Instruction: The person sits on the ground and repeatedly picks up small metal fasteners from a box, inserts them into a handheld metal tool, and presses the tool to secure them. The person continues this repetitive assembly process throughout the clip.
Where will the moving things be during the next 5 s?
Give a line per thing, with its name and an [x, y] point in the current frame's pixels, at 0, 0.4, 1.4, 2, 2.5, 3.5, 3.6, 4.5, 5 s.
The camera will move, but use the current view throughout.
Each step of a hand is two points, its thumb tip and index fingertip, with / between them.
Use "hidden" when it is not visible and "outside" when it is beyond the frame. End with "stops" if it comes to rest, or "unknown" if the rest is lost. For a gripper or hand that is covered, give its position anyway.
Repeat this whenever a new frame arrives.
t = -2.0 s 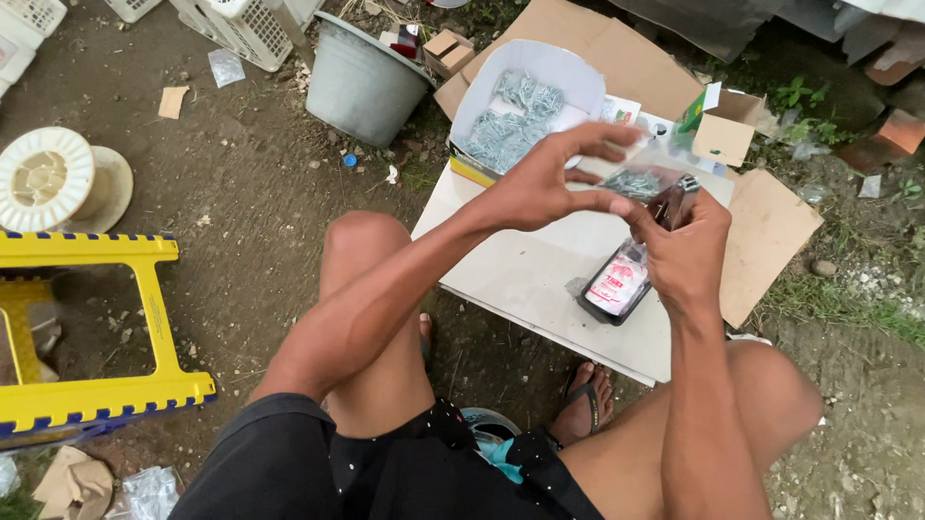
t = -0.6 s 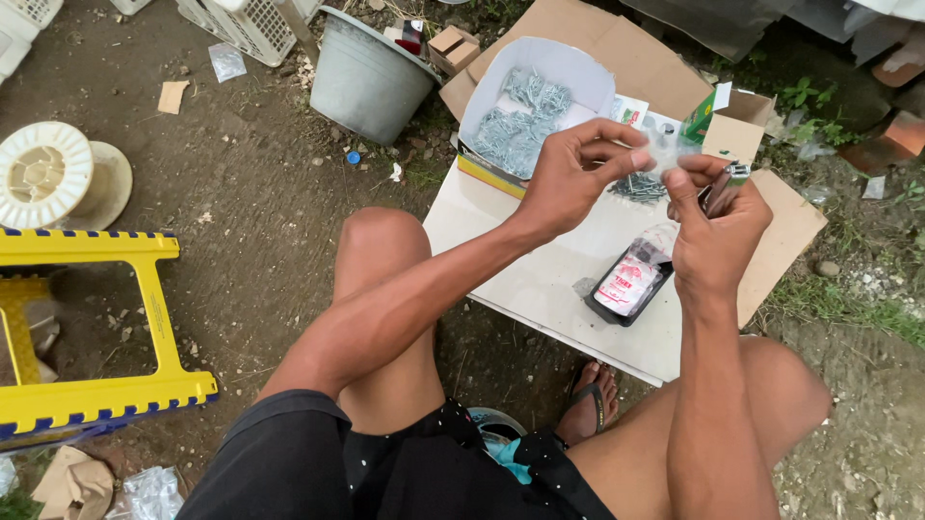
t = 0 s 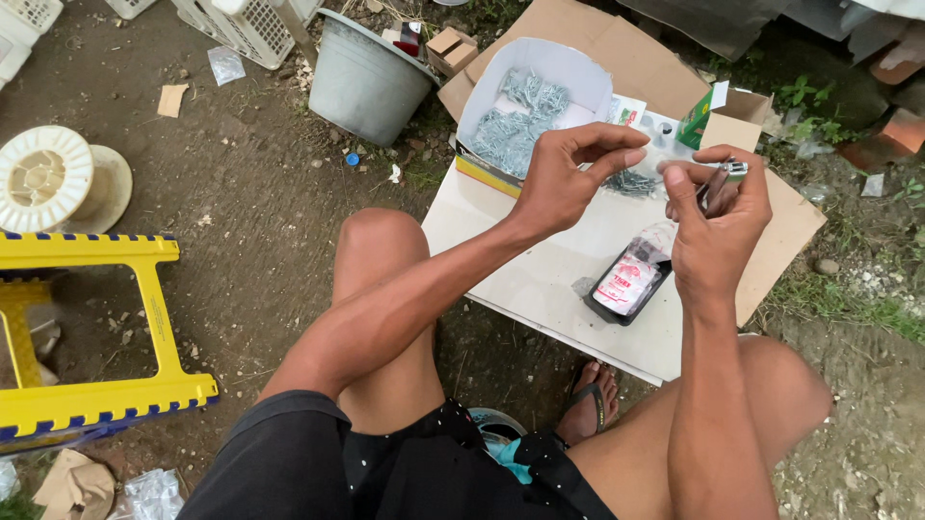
small metal stapler: [723, 183] [727, 185] [694, 189] [710, 190] [712, 187] [710, 183] [712, 183] [692, 184] [687, 183]
left hand: [642, 156]/[647, 143] [641, 157]/[649, 134] [631, 152]/[639, 143] [632, 151]/[633, 150] [632, 148]/[628, 145] [629, 154]/[635, 152] [631, 156]/[636, 155] [627, 168]/[637, 153] [627, 162]/[632, 159]
right hand: [670, 165]/[701, 160] [680, 159]/[700, 160] [664, 161]/[669, 166] [671, 164]/[684, 162] [670, 170]/[697, 213] [674, 169]/[692, 209] [676, 170]/[696, 209] [655, 179]/[666, 166] [656, 167]/[662, 167]

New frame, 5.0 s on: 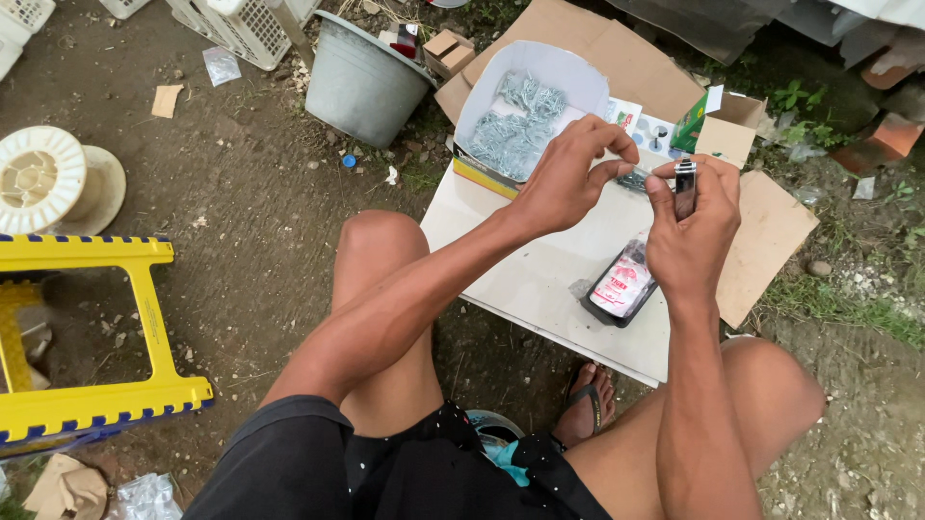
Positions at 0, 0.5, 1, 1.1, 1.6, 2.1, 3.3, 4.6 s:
small metal stapler: [685, 186] [697, 187] [709, 184] [710, 185] [689, 189] [674, 191] [681, 189] [708, 181]
left hand: [626, 165]/[630, 162] [628, 162]/[640, 151] [629, 183]/[638, 164] [628, 183]/[637, 166] [623, 178]/[632, 169] [617, 184]/[623, 174] [628, 177]/[627, 171] [622, 159]/[624, 153]
right hand: [655, 170]/[661, 170] [671, 171]/[666, 167] [674, 176]/[664, 170] [675, 175]/[664, 171] [644, 192]/[659, 178] [645, 182]/[648, 180] [657, 179]/[656, 180] [685, 173]/[677, 158]

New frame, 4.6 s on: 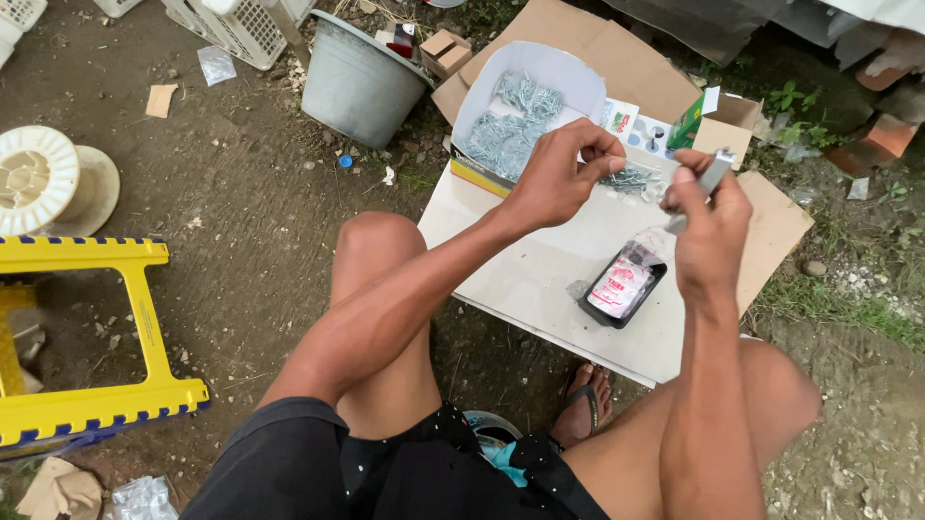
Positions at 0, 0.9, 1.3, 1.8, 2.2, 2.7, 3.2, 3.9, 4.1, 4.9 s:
small metal stapler: [705, 182] [673, 175] [674, 175] [679, 179] [666, 187] [728, 177] [768, 171] [752, 160] stops
small clear plastic bag of screws: [630, 176] [636, 194] [636, 196] [632, 208] [630, 220] [621, 204] hidden hidden hidden hidden
left hand: [619, 161]/[622, 154] [625, 179]/[628, 180] [627, 179]/[627, 183] [633, 194]/[633, 193] [624, 211]/[626, 212] [614, 194]/[615, 195] [504, 80]/[498, 84] [502, 82]/[498, 79] [501, 82]/[500, 83] [505, 91]/[516, 101]
right hand: [682, 174]/[674, 159] [666, 174]/[675, 160] [665, 174]/[674, 161] [664, 170]/[666, 179] [649, 190]/[649, 205] [729, 166]/[734, 156] [772, 155]/[769, 149] [755, 147]/[749, 146] stops

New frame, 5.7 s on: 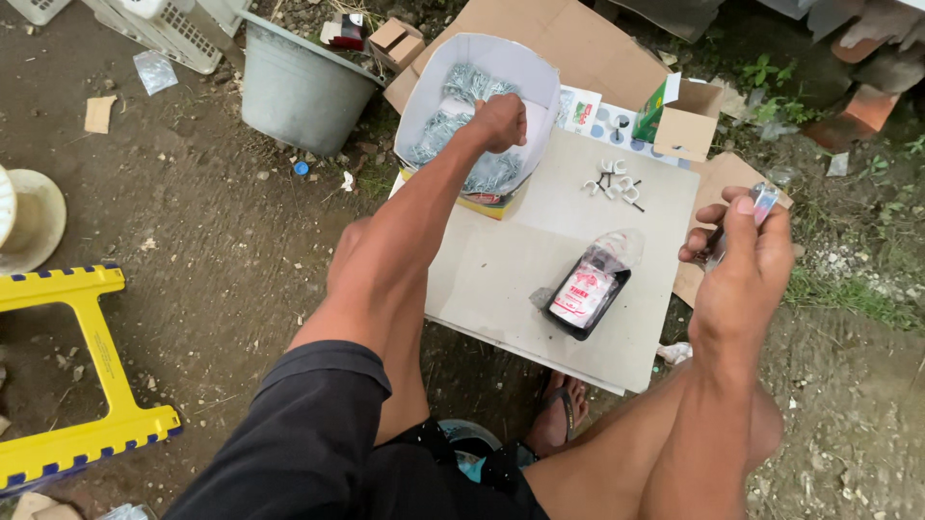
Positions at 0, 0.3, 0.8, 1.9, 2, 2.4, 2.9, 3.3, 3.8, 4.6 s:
small metal stapler: [749, 217] [742, 222] [662, 243] [680, 232] stops
small clear plastic bag of screws: hidden [522, 147] [571, 195] [607, 213] [604, 213] [609, 210] [604, 217] [604, 215] [601, 219] [594, 215]
left hand: [518, 139]/[519, 137] [519, 124]/[529, 131] [612, 168]/[604, 153] [610, 233]/[613, 187] [605, 224]/[610, 187] [607, 205]/[614, 187] [604, 198]/[615, 206] [604, 198]/[617, 189] [603, 198]/[605, 195] [592, 185]/[593, 183]
right hand: [746, 201]/[728, 198] [710, 210]/[712, 217] [587, 249]/[623, 208] [633, 216]/[636, 206] [633, 215]/[637, 198] [627, 212]/[640, 191] [636, 216]/[636, 202] [631, 212]/[628, 210] [644, 201]/[638, 205] [637, 202]/[648, 193]

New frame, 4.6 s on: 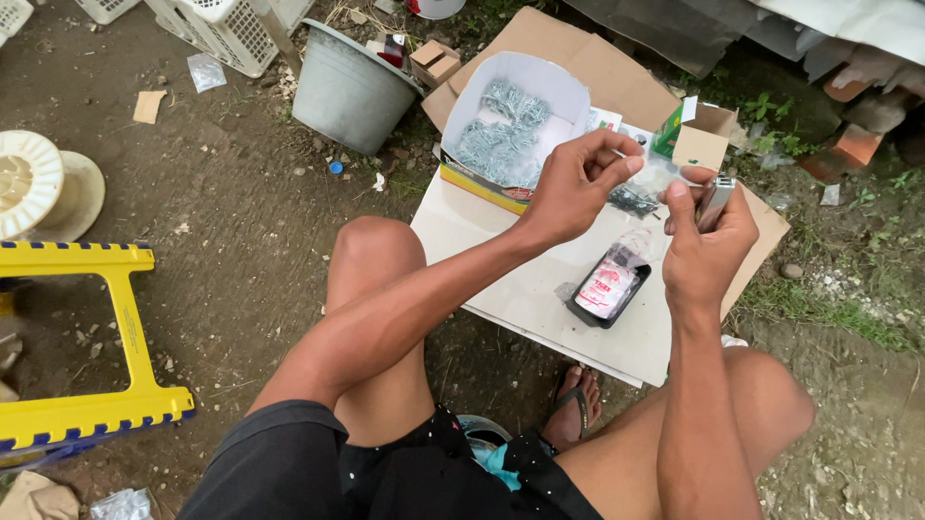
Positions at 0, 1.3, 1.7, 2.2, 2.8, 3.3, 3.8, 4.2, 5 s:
left hand: [639, 162]/[639, 162] [640, 167]/[648, 156] [642, 174]/[650, 158] [633, 167]/[641, 165] [638, 167]/[643, 169] [632, 166]/[643, 162] [634, 166]/[640, 168] [634, 183]/[643, 168] [632, 164]/[635, 162]
right hand: [675, 180]/[684, 174] [668, 185]/[685, 175] [669, 185]/[686, 173] [671, 182]/[682, 177] [674, 181]/[676, 184] [677, 176]/[683, 174] [683, 180]/[680, 178] [683, 179]/[677, 176] [640, 192]/[667, 175]

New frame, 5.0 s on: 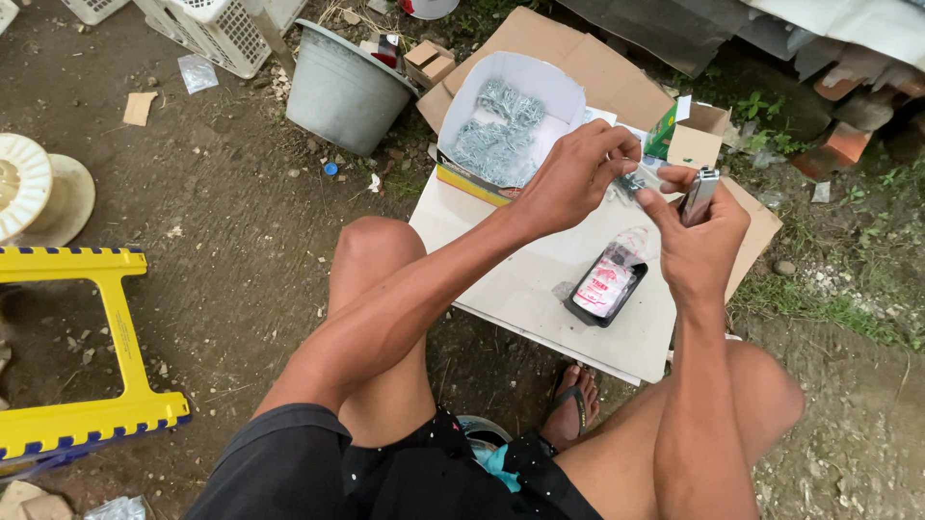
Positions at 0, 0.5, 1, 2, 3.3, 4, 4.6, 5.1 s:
small metal stapler: [699, 195] [697, 192] [707, 191] [699, 191] [689, 193] [702, 184] [682, 182] [684, 181]
left hand: [630, 162]/[633, 160] [630, 164]/[630, 164] [631, 161]/[638, 162] [632, 175]/[642, 165] [632, 179]/[630, 181] stops
right hand: [638, 190]/[665, 173] [662, 176]/[666, 175] [675, 168]/[674, 163] [656, 185]/[669, 173] [652, 183]/[652, 183] [705, 183]/[707, 159] [677, 181]/[687, 159] [677, 181]/[686, 160]

